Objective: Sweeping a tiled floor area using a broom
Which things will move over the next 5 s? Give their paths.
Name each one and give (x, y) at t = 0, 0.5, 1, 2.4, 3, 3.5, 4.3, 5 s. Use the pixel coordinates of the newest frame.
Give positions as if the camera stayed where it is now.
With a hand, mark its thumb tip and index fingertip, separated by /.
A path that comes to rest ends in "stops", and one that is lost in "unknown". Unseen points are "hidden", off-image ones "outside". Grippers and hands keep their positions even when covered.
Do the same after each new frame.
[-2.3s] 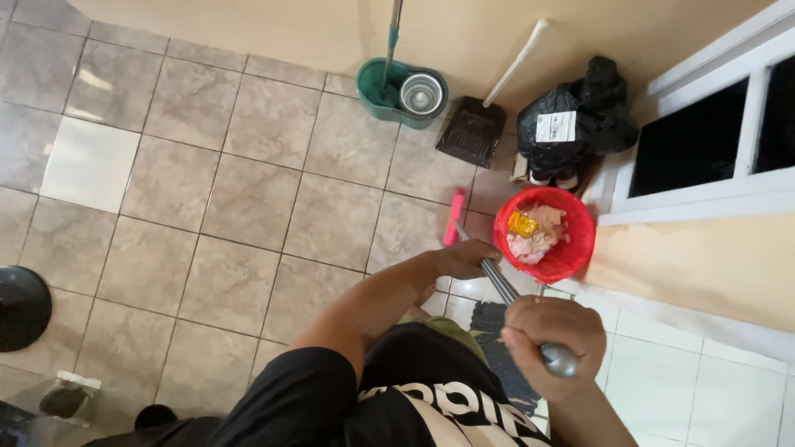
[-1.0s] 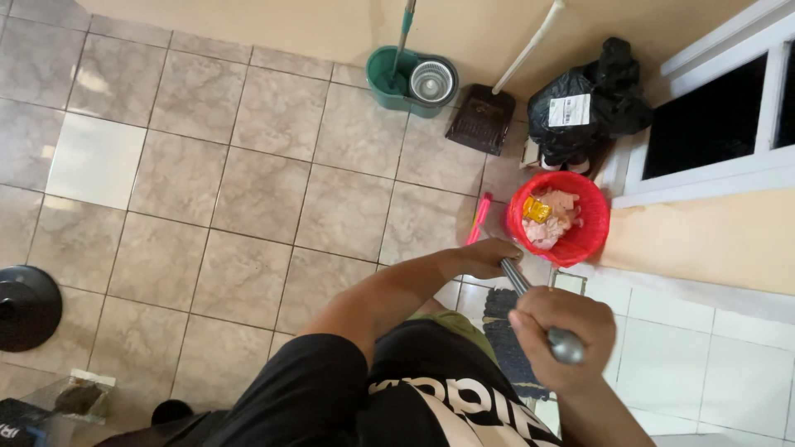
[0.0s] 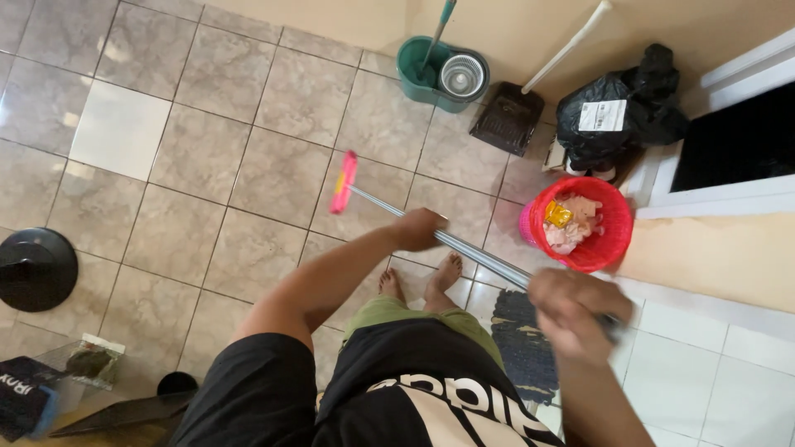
broom with pink head and metal handle: (450, 241) (493, 294) (443, 269) (526, 345) (543, 363) (591, 411) (472, 350) (557, 437)
left hand: (442, 241)/(438, 238) (507, 297)/(494, 292) (440, 265)/(435, 259) (504, 324)/(499, 320) (515, 333)/(513, 331) (561, 377)/(553, 376) (447, 319)/(441, 312) (541, 389)/(534, 385)
right hand: (551, 310)/(562, 320) (496, 374)/(513, 405) (519, 338)/(528, 357) outside outside outside outside outside

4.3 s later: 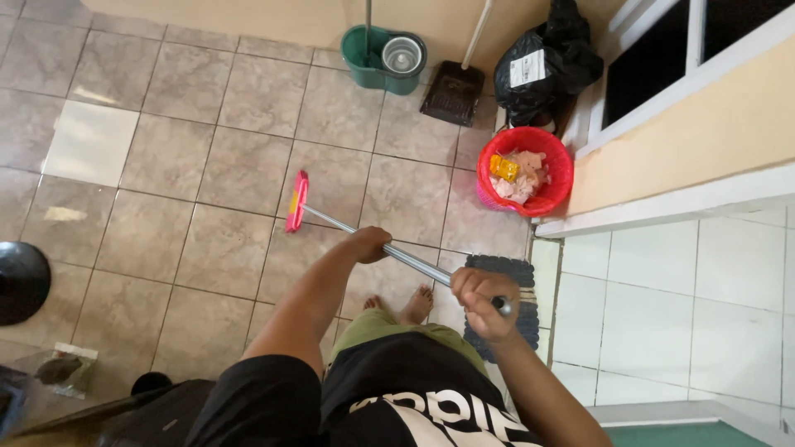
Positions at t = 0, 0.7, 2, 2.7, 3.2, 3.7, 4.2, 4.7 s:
broom with pink head and metal handle: (396, 252) (463, 296) (456, 314) (416, 284) (492, 326) (469, 329) (394, 312) (493, 351)
left hand: (390, 254)/(385, 250) (475, 294)/(469, 293) (479, 309)/(470, 304) (415, 275)/(410, 270) (500, 310)/(495, 297) (473, 320)/(470, 313) (394, 298)/(388, 293) (510, 334)/(504, 314)
right hand: (465, 298)/(478, 316) (455, 367)/(480, 404) (416, 416)/outside (494, 348)/(504, 366) outside (565, 415)/(596, 428) (488, 373)/(496, 384) outside

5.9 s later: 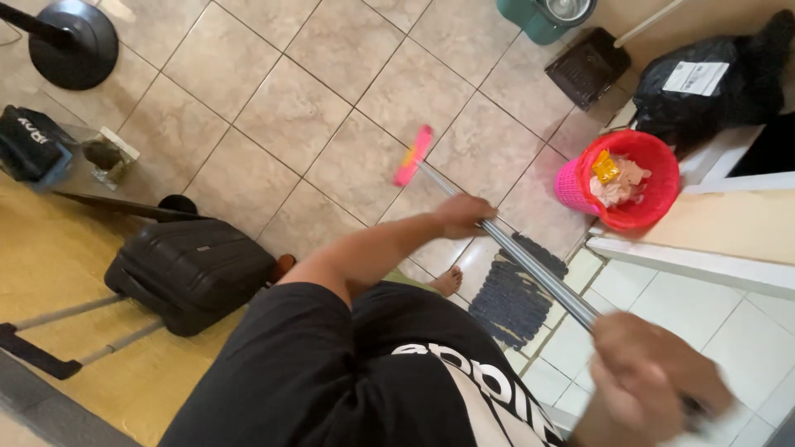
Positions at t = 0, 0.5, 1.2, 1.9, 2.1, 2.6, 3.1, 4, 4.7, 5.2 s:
broom with pink head and metal handle: (494, 232) (489, 235) (406, 186) (451, 218) (421, 197) (406, 163) (449, 181) (427, 137) (438, 99) (427, 46)
left hand: (491, 233)/(489, 229) (487, 239)/(484, 237) (401, 185)/(404, 178) (453, 226)/(450, 220) (423, 201)/(421, 200) (408, 168)/(406, 162) (454, 199)/(451, 196) (429, 154)/(426, 154) (435, 125)/(431, 126) (427, 78)/(416, 82)
right hand: (584, 361)/(624, 375) (545, 296)/(563, 331) (487, 267)/(482, 286) (507, 278)/(509, 289) (478, 259)/(484, 278) (469, 239)/(472, 248) (511, 228)/(516, 250) (564, 189)/(579, 209) (549, 50)/(572, 61) outside

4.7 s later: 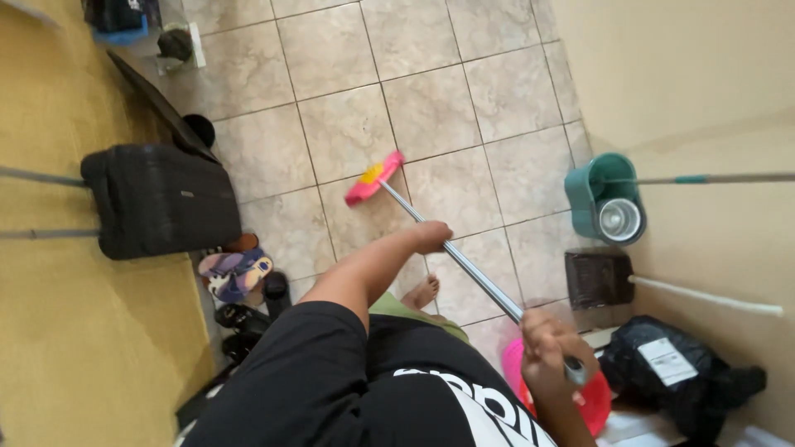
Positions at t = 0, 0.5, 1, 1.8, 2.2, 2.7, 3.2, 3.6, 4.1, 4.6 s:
broom with pink head and metal handle: (453, 252) (469, 225) (382, 242) (386, 95) (366, 125) (362, 139) (378, 32) (383, 78) (345, 87) (309, 6)
left hand: (445, 248)/(442, 245) (461, 221)/(450, 217) (386, 247)/(380, 248) (402, 109)/(397, 110) (389, 140)/(381, 147) (379, 157)/(373, 160) (390, 56)/(384, 57) (385, 107)/(380, 113) (350, 120)/(347, 120) (331, 45)/(329, 56)
right hand: (541, 337)/(551, 362) (707, 314)/(706, 322) (453, 177)/(462, 187) (437, 42)/(474, 43) outside (401, 34)/(431, 37) outside outside outside outside

